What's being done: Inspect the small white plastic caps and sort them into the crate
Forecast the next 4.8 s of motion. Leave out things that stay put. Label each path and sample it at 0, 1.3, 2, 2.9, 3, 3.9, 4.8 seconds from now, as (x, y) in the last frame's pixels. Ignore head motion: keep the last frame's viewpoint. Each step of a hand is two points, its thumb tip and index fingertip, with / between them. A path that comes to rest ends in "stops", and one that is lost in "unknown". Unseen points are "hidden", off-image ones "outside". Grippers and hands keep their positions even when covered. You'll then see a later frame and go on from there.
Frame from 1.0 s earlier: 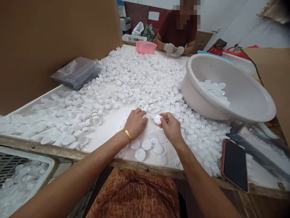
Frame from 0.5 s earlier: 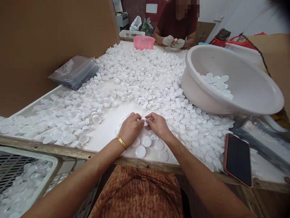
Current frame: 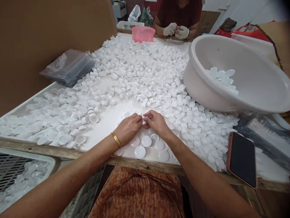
left hand: (141, 125)/(141, 126) (142, 131)/(145, 129) (147, 137)/(147, 137) (147, 111)/(148, 112) (148, 114)/(148, 115) (149, 121)/(152, 120) (150, 122)/(153, 119)
right hand: (145, 119)/(144, 117) (145, 122)/(144, 122) (164, 122)/(162, 124) (150, 117)/(152, 113) (149, 118)/(152, 115) (150, 117)/(153, 115) (153, 121)/(150, 114)

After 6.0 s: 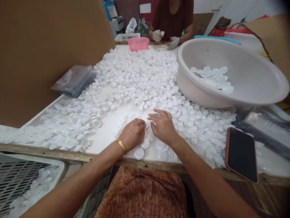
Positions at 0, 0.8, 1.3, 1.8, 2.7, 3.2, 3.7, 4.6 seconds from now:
white round plastic cap: hidden (153, 128) (136, 117) (136, 118) (150, 129) hidden hidden hidden
white round plastic cap: hidden hidden hidden hidden hidden (133, 112) (131, 115) (137, 118)
left hand: (144, 129)/(148, 127) (141, 137)/(143, 139) (129, 121)/(133, 120) (132, 122)/(137, 119) (138, 131)/(143, 128) (123, 117)/(127, 114) (127, 114)/(130, 115) (133, 119)/(137, 118)
right hand: (153, 123)/(149, 121) (153, 125)/(152, 124) (136, 115)/(135, 114) (135, 115)/(136, 115) (164, 145)/(161, 142) (135, 111)/(134, 111) (130, 113)/(130, 112) (135, 115)/(137, 116)

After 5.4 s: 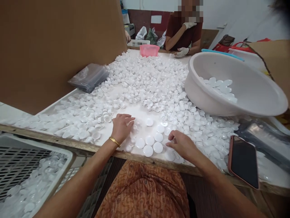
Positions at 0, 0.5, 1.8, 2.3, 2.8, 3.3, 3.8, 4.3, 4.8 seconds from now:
white round plastic cap: hidden (144, 123) (141, 121) (140, 120) (140, 121) (142, 121) (150, 127) (150, 127) hidden
white round plastic cap: hidden hidden hidden hidden hidden hidden hidden (161, 132) (137, 127)
left hand: (133, 121)/(135, 119) (134, 124)/(137, 122) (137, 124)/(141, 120) (136, 122)/(140, 119) (139, 125)/(142, 121) (141, 125)/(143, 122) (145, 129)/(148, 126) (131, 128)/(134, 125) (136, 131)/(140, 129)
right hand: (169, 142)/(171, 140) (144, 123)/(145, 121) (140, 118)/(141, 118) (140, 116)/(142, 117) (140, 118)/(141, 117) (141, 118)/(142, 118) (168, 136)/(167, 135) (163, 130)/(161, 130) (141, 125)/(139, 125)

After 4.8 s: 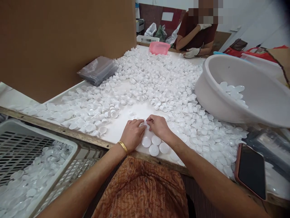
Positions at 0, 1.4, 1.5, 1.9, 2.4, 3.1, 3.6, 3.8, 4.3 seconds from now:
white round plastic cap: (145, 125) (144, 119) (144, 119) (147, 119) (148, 119) (163, 126) (163, 126) (163, 126) hidden
left hand: (144, 129)/(147, 127) (141, 124)/(145, 122) (141, 125)/(146, 122) (143, 127)/(148, 122) (144, 125)/(149, 121) (147, 129)/(152, 125) (161, 141)/(165, 139) (151, 130)/(155, 128) (128, 120)/(131, 116)
right hand: (148, 123)/(146, 123) (144, 117)/(143, 117) (144, 117)/(144, 117) (144, 117)/(144, 117) (145, 118)/(144, 118) (154, 115)/(151, 110) (181, 156)/(178, 148) (180, 155)/(180, 151) (143, 116)/(142, 114)

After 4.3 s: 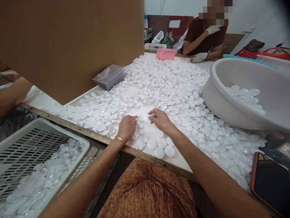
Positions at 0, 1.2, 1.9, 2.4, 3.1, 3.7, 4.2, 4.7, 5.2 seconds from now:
white round plastic cap: (149, 118) (143, 120) (147, 122) (156, 118) (158, 118) hidden hidden hidden hidden
white round plastic cap: hidden hidden hidden hidden (192, 153) (149, 124) (147, 126) stops
left hand: (135, 121)/(138, 118) (142, 117)/(138, 123) (146, 118)/(138, 129) (142, 113)/(138, 110) (153, 124)/(149, 123) (146, 121)/(145, 125) (145, 123)/(143, 126) stops
right hand: (150, 119)/(148, 116) (143, 118)/(145, 117) (147, 120)/(148, 119) (157, 117)/(157, 116) (191, 154)/(190, 149) (149, 121)/(148, 121) (147, 123)/(147, 122) stops

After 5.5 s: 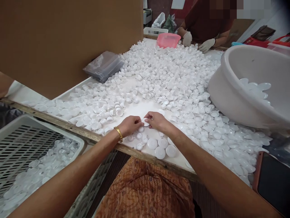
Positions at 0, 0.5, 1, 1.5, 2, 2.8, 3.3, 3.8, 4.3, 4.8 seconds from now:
white round plastic cap: (146, 124) (146, 124) (151, 118) stops
white round plastic cap: hidden hidden hidden hidden (140, 131) (143, 131) (143, 130) (149, 123) (149, 122) hidden
left hand: (144, 124)/(140, 127) (145, 125)/(141, 127) (150, 121)/(143, 124) (140, 124)/(138, 128) (142, 128)/(141, 127) (144, 128)/(143, 128) (146, 127)/(146, 129) (149, 122)/(147, 121) (143, 139)/(143, 133) (138, 126)/(140, 122)
right hand: (145, 121)/(145, 121) (145, 122)/(146, 120) (161, 118)/(161, 114) (190, 158)/(190, 158) (142, 134)/(139, 133) (145, 136)/(143, 134) (142, 139)/(142, 131) (169, 136)/(164, 130) (188, 136)/(186, 137) (154, 129)/(151, 128)

